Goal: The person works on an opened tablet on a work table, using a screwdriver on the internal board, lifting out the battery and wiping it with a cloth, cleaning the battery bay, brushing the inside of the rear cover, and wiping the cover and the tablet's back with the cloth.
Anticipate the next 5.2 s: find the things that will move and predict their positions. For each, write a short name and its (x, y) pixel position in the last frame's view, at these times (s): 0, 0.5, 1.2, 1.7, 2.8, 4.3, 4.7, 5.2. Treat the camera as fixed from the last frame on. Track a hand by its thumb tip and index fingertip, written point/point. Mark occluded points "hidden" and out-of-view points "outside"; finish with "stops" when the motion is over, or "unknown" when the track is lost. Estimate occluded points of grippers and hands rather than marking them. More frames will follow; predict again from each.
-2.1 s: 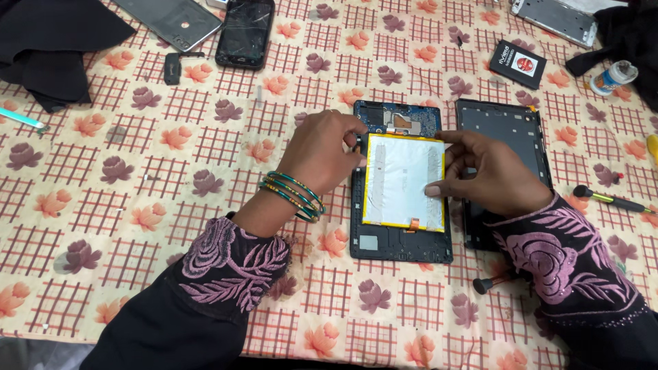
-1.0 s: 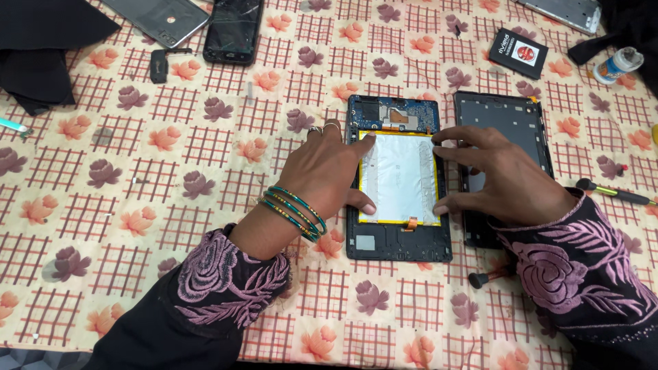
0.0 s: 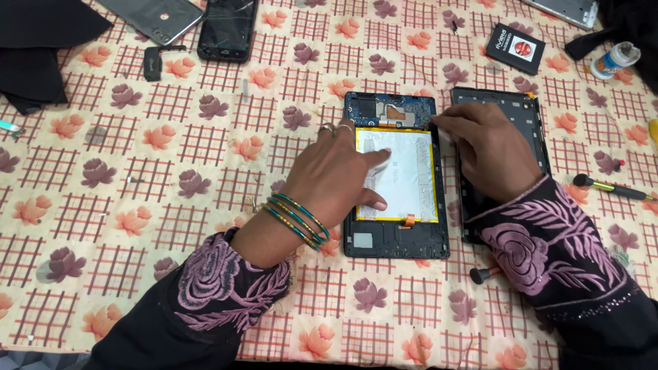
silver tablet battery with yellow edges: (396, 175) (404, 192) stops
dark grey tablet rear cover: (526, 139) (526, 139) (526, 139) (526, 139) (612, 118) (595, 219) (566, 221) (587, 157)
green striped cloth: hidden hidden hidden (562, 264) (579, 270) (649, 108) (606, 115) (509, 225)
left hand: (377, 210)/(385, 152) (381, 209)/(392, 161) (381, 208)/(390, 162) (379, 210)/(390, 162) (423, 112)/(439, 120) (519, 228)/(551, 126) (518, 218)/(552, 123) (504, 100)/(524, 59)
right hand: (455, 136)/(439, 119) (432, 129)/(430, 118) (443, 155)/(433, 146) (536, 201)/(550, 184) (612, 223)/(609, 220) (630, 130)/(639, 102) (580, 153)/(582, 127) (515, 241)/(521, 216)

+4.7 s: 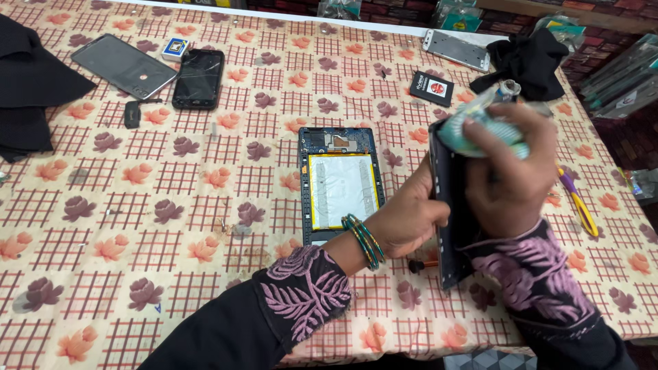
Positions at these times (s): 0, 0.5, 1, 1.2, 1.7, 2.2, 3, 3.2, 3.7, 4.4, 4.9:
dark grey tablet rear cover: (455, 200) (449, 150) (458, 187) (458, 175) (367, 92) (370, 83) (369, 93) (369, 99) (332, 97) (351, 114) (384, 139)
green striped cloth: (483, 128) (439, 222) (485, 107) (501, 118) (426, 105) (374, 160) (403, 137) (398, 163) (426, 171) stops
yellow and purple toothbrush: (574, 195) (574, 195) (574, 195) (574, 195) (574, 195) (574, 195) (574, 195) (574, 195) (574, 195) (573, 165) (439, 92)
left hand: (446, 216)/(458, 140) (406, 121)/(422, 93) (441, 164)/(453, 148) (436, 156)/(450, 141) (315, 74)/(353, 68) (286, 74)/(340, 63) (353, 97)/(358, 91) (353, 99)/(357, 95) (313, 88)/(318, 83) (336, 102)/(337, 97) (373, 131)/(369, 111)
right hand: (471, 156)/(462, 136) (445, 234)/(443, 211) (486, 142)/(475, 111) (494, 151)/(488, 115) (438, 139)/(422, 108) (409, 179)/(396, 169) (433, 165)/(425, 154) (447, 167)/(434, 159) (539, 173)/(534, 158) (583, 179)/(587, 170) (461, 121)/(448, 96)

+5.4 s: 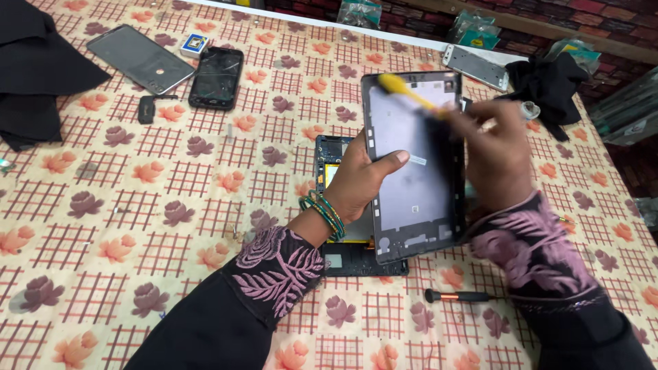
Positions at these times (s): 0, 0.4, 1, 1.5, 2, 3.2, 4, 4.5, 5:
dark grey tablet rear cover: (414, 166) (421, 171) (387, 128) (367, 106) (377, 113) (383, 109) (396, 138) (412, 161) (413, 163)
yellow and purple toothbrush: (440, 111) (450, 104) (499, 190) (490, 179) (469, 206) (424, 228) (383, 146) (418, 98) (426, 84)
left hand: (405, 155)/(405, 133) (411, 161)/(411, 134) (382, 128)/(374, 108) (361, 111)/(356, 101) (363, 112)/(361, 104) (304, 99)/(352, 84) (326, 110)/(382, 109) (359, 115)/(387, 126) (384, 126)/(392, 119)
right hand: (468, 125)/(449, 114) (479, 110)/(462, 101) (525, 195)/(501, 177) (517, 192)/(497, 174) (492, 226)/(471, 206) (449, 254)/(429, 220) (408, 177)/(394, 150) (452, 110)/(427, 95) (460, 105)/(434, 86)

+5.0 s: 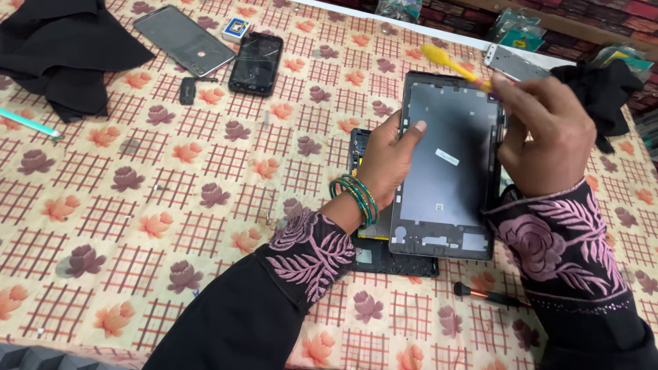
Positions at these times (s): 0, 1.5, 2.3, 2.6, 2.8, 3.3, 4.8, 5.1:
dark grey tablet rear cover: (449, 164) (449, 168) (443, 164) (440, 160) (441, 162) (438, 156) (432, 142) (423, 129)
yellow and purple toothbrush: (481, 84) (505, 97) (555, 96) (532, 109) (545, 103) (543, 112) (532, 156) (526, 191)
left hand: (423, 124)/(430, 118) (430, 126)/(436, 127) (427, 123)/(432, 125) (424, 121)/(427, 124) (425, 123)/(429, 124) (422, 118)/(427, 117) (408, 107)/(410, 102) (398, 98)/(402, 99)
right hand: (510, 109)/(485, 87) (539, 109)/(522, 93) (589, 118)/(574, 99) (558, 122)/(542, 102) (578, 123)/(562, 107) (576, 136)/(558, 114) (570, 190)/(549, 171) (561, 207)/(539, 190)

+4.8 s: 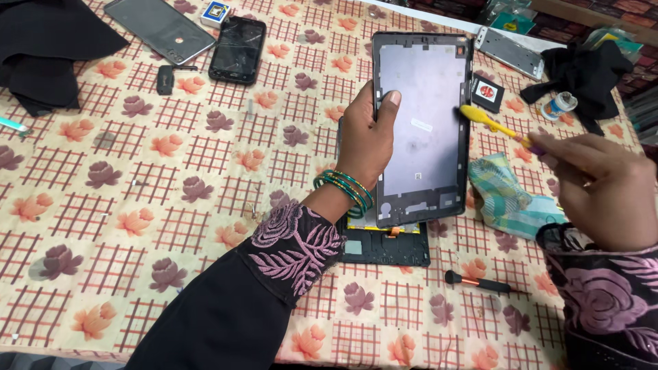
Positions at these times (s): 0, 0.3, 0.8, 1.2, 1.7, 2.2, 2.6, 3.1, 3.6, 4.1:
dark grey tablet rear cover: (422, 128) (412, 115) (409, 108) (408, 108) (404, 107) (426, 117) (425, 111) (424, 114) (426, 116) (419, 113)
yellow and purple toothbrush: (522, 141) (516, 176) (522, 202) (475, 201) (441, 222) (439, 210) (455, 201) (481, 205) (460, 206) (426, 201)
left hand: (397, 92)/(399, 88) (386, 83)/(391, 84) (378, 77)/(383, 71) (374, 78)/(379, 67) (370, 77)/(374, 69) (396, 83)/(399, 74) (394, 79)/(395, 63) (394, 81)/(395, 64) (392, 83)/(398, 72) (376, 77)/(390, 77)
right hand: (561, 174)/(540, 155) (551, 192)/(530, 175) (558, 221)/(532, 204) (509, 215)/(490, 201) (486, 236)/(463, 214) (482, 216)/(456, 204) (506, 211)/(484, 199) (547, 206)/(516, 188) (501, 204)/(468, 196) (467, 220)/(443, 194)

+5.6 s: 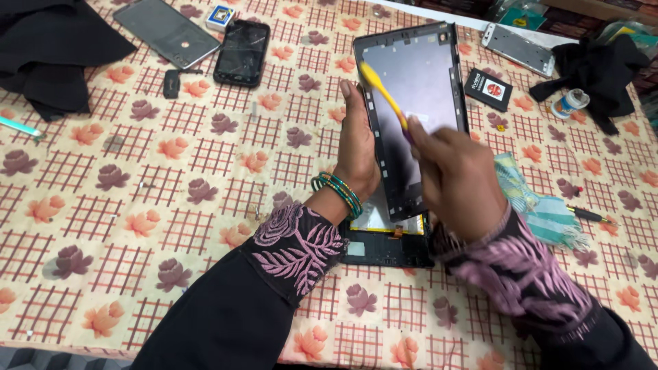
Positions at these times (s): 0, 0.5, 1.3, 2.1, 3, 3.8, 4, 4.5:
dark grey tablet rear cover: (413, 118) (424, 124) (427, 125) (417, 111) (427, 118) (410, 99) (408, 98) (407, 95)
yellow and purple toothbrush: (402, 120) (419, 78) (544, 66) (517, 168) (452, 138) (464, 190) (495, 181) (587, 190)
left hand: (348, 86)/(366, 77) (377, 86)/(391, 77) (399, 91)/(402, 75) (385, 80)/(390, 65) (373, 84)/(392, 79) (350, 67)/(358, 59) (349, 66)/(354, 57) (343, 63)/(351, 55)
right hand: (424, 155)/(409, 126) (461, 91)/(441, 69) (567, 80)/(551, 60) (543, 186)/(527, 170) (493, 151)/(473, 124) (502, 202)/(476, 183) (525, 208)/(504, 183) (599, 219)/(593, 194)

